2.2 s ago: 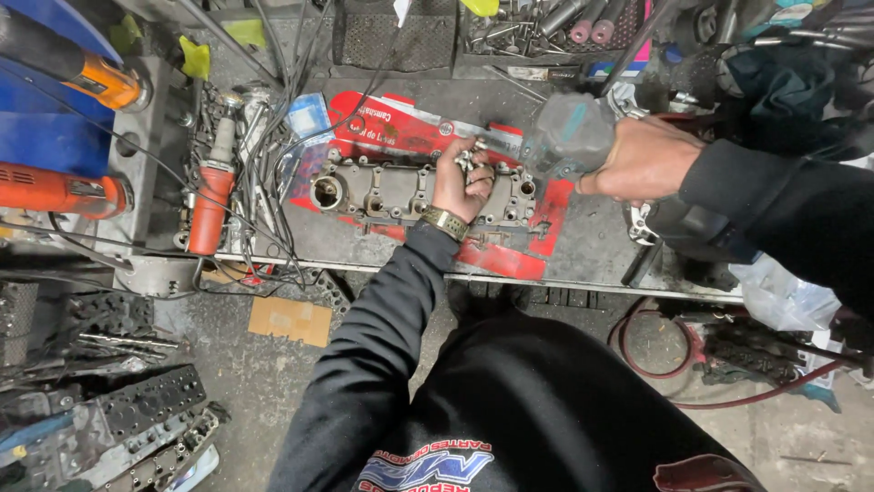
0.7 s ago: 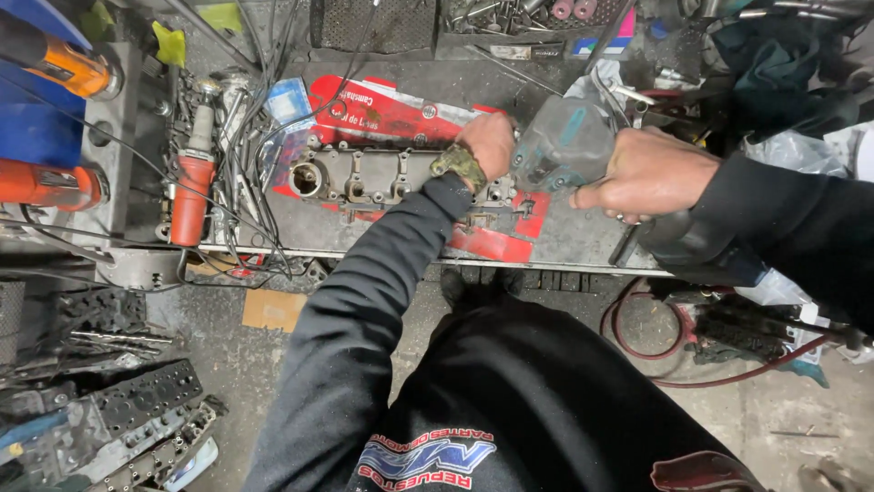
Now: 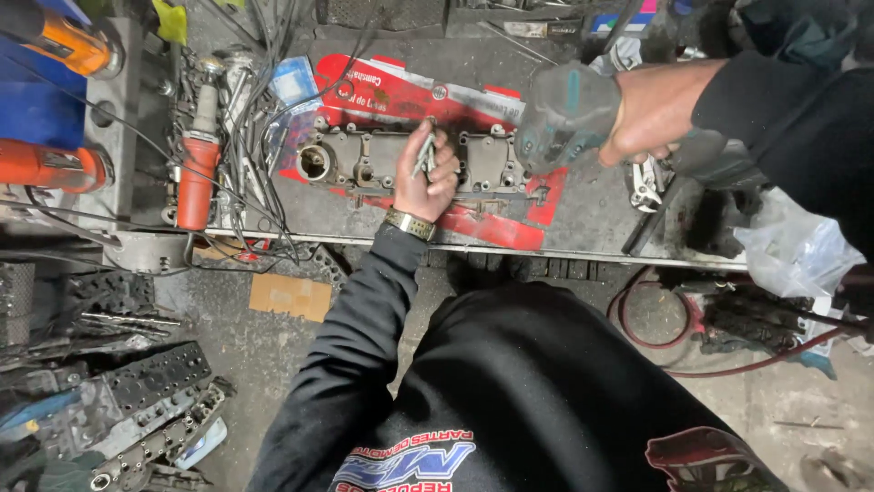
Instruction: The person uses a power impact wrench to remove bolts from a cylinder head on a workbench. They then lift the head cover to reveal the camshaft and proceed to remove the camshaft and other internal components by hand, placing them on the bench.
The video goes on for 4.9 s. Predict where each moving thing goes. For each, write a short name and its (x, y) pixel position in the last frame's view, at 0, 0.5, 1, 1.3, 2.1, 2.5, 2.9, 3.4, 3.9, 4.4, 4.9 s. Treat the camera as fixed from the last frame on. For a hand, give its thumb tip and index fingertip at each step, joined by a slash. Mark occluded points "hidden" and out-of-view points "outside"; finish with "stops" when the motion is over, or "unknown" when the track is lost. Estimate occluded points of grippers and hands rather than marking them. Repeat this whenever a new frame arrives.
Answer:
cordless impact wrench: (590, 120) (565, 171) (578, 140) (595, 139) (595, 130) (569, 99) (570, 136) (561, 119) stops
handful of steel bolts: (426, 150) (477, 171) hidden hidden (414, 43) (417, 17) outside stops
hammer with dark handle: hidden hidden hidden hidden (726, 116) (726, 116) (726, 116) (726, 116) (762, 128) (736, 113) (643, 67)
left hand: (423, 123)/(438, 142) (510, 174)/(505, 162) (524, 186)/(509, 172) (528, 188)/(511, 178) (417, 29)/(418, 49) (407, 3)/(402, 1) (423, 13)/(427, 12) (469, 100)/(475, 78) (478, 196)/(480, 112) (461, 193)/(466, 117) (477, 182)/(479, 108)
right hand: (599, 166)/(637, 167) (576, 213)/(604, 199) (595, 180)/(615, 195) (586, 179)/(625, 188) (591, 172)/(625, 148) (566, 151)/(610, 135) (565, 172)/(594, 164) (652, 193)/(678, 188) (766, 148)/(707, 150) (658, 192)/(680, 154) (632, 109)/(649, 95)

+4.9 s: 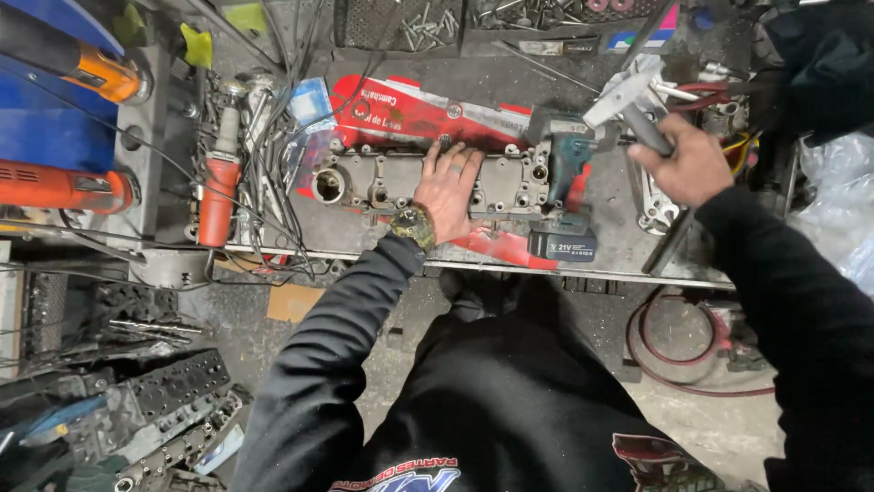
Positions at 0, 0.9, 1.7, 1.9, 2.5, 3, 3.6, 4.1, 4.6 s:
aluminium cylinder head cover: (429, 182) (429, 182) (429, 182) (429, 182) (250, 187) (260, 205) (284, 162) (324, 116) (526, 43)
hammer with dark handle: (645, 126) (580, 125) (608, 114) (597, 135) (662, 145) (667, 155) (619, 180) (542, 121) (542, 121)
left hand: (478, 221)/(481, 151) (490, 224)/(473, 166) (486, 216)/(489, 167) (482, 207)/(485, 164) (362, 171)/(291, 126) (132, 253)/(139, 172) (138, 185)/(151, 120) (215, 121)/(247, 79) (313, 177)/(315, 154)
right hand: (635, 154)/(653, 140) (585, 135)/(595, 136) (613, 133)/(629, 130) (605, 149)/(613, 149) (661, 147)/(662, 158) (661, 158)/(678, 166) (603, 137)/(620, 128) (311, 188)/(275, 71) (512, 95)/outside

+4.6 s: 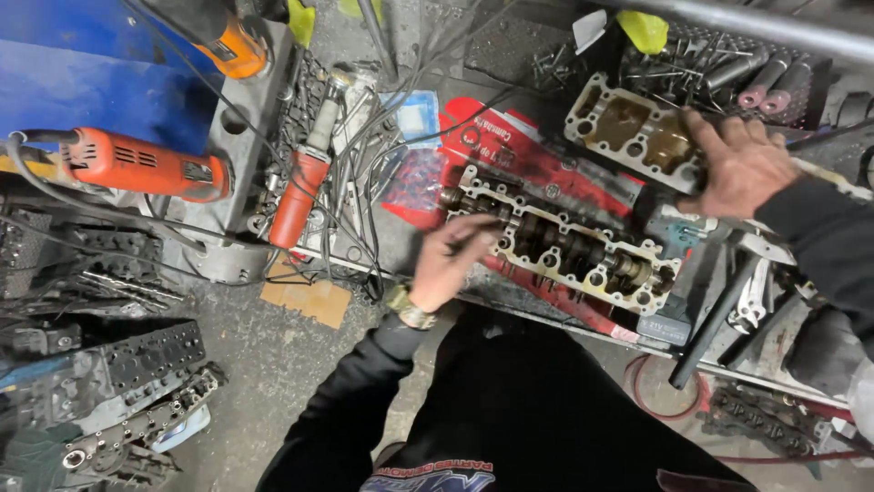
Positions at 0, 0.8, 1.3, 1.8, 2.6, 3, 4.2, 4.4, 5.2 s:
aluminium cylinder head cover: (676, 148) (550, 87) (543, 96) stops
steel camshaft: (563, 242) (563, 242) (550, 234) (545, 238) (567, 210) (644, 163) (579, 50) (554, 50) (567, 63)
left hand: (490, 242)/(493, 217) (421, 190)/(422, 184) (440, 165)/(433, 196) (431, 172)/(425, 203) (445, 134)/(435, 168) (486, 114)/(492, 139) (471, 24)/(465, 9) (459, 6)/(458, 23) (462, 36)/(449, 52)
right hand: (682, 209)/(687, 105) (569, 121)/(582, 75) (660, 285)/(665, 290) (650, 268)/(669, 284) (684, 256)/(694, 268) (799, 187)/(808, 202) (604, 82)/(623, 87) (558, 76)/(572, 63) (611, 63)/(635, 34)

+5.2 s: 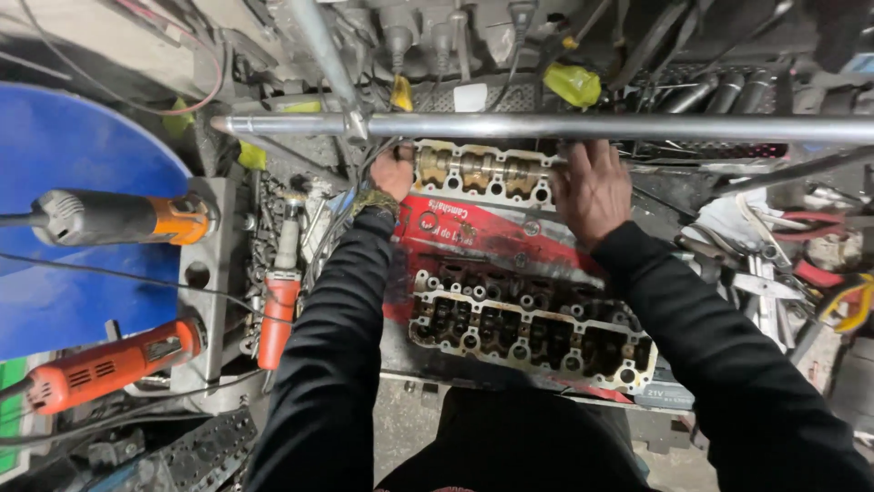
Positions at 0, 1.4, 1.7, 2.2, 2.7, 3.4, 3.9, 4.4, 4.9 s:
steel camshaft: (512, 167) (501, 193) stops
handful of oily rocker arms: (519, 332) (519, 332) (519, 332) (519, 332) (519, 332) (384, 359) (413, 358) (415, 382) (424, 384)
left hand: (407, 145)/(401, 157) (387, 285)/(392, 272) (439, 356)/(437, 328) (444, 332)/(433, 322) (456, 334)/(455, 323) (361, 352)/(375, 350) (380, 337)/(419, 345) (392, 354)/(417, 375) (407, 360)/(430, 377)
right hand: (551, 178)/(568, 150) (645, 338)/(655, 329) (624, 421)/(635, 406) (568, 447)/(571, 432) (502, 456)/(503, 438) (473, 315)/(471, 307) (388, 378)/(392, 362) (489, 356)/(499, 346) (479, 366)/(489, 352)

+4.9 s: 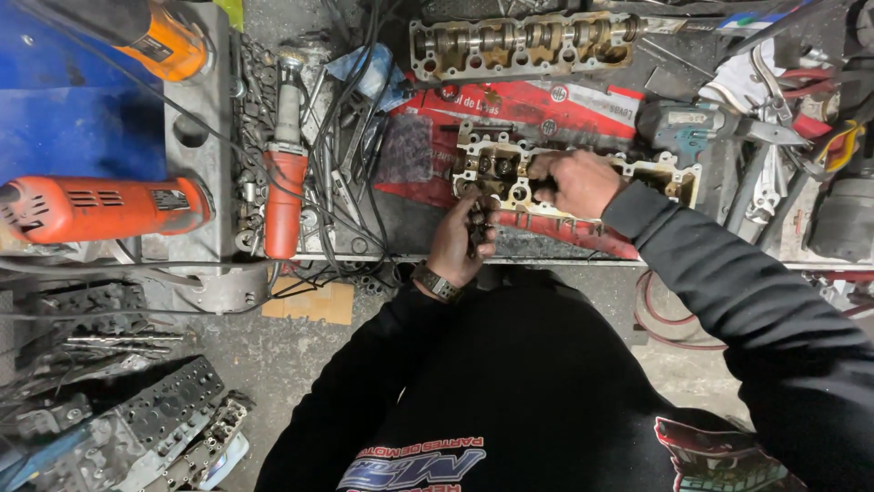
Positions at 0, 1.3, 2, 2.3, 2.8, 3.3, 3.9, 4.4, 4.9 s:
handful of oily rocker arms: (477, 227) (504, 232) (508, 221) (516, 223) (517, 224) (536, 229) (553, 219) (557, 229) (566, 218)
left hand: (470, 188)/(494, 205) (503, 195)/(531, 200) (498, 180)/(527, 188) (510, 189)/(531, 198) (514, 187)/(537, 199) (535, 188)/(559, 205) (545, 190)/(564, 195) (551, 206)/(566, 205) (554, 182)/(572, 186)
right hand: (537, 195)/(544, 184) (549, 189)/(559, 193) (531, 204)/(520, 206) (589, 198)/(598, 189) (591, 199)/(597, 182) (607, 201)/(616, 201) (588, 178)/(599, 187) (592, 185)/(599, 191) (613, 190)/(600, 177)

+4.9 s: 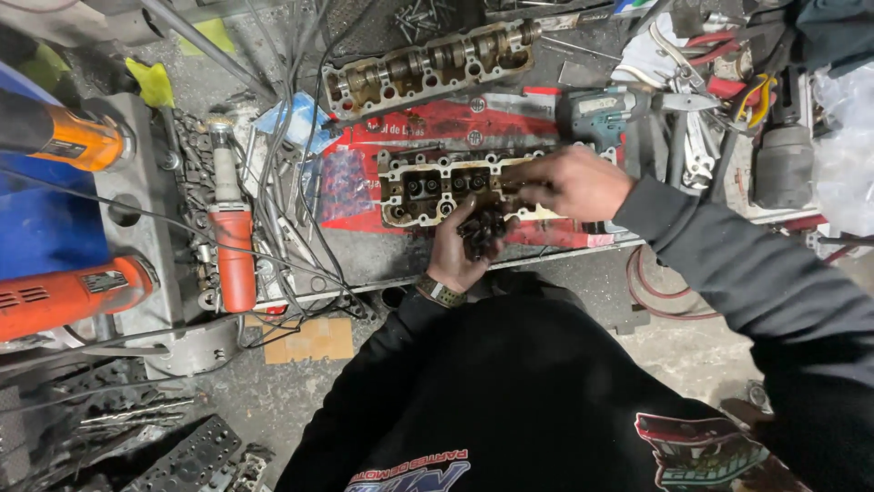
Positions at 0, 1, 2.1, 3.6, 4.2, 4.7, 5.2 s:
handful of oily rocker arms: (481, 231) (492, 235) (518, 214) outside stops
dark green rag: (836, 30) (836, 30) (836, 30) (836, 30) (769, 103) (759, 71) (733, 88)
left hand: (472, 195)/(494, 194) (490, 205)/(514, 202) (514, 180)/(534, 177) (496, 49)/(479, 4) outside (858, 116)/(873, 100) (764, 19)/(729, 44)
right hand: (524, 194)/(511, 182) (562, 182)/(565, 164) (563, 184)/(565, 183) (807, 75)/(810, 84) outside (873, 63)/(833, 79) (790, 119)/(764, 97)

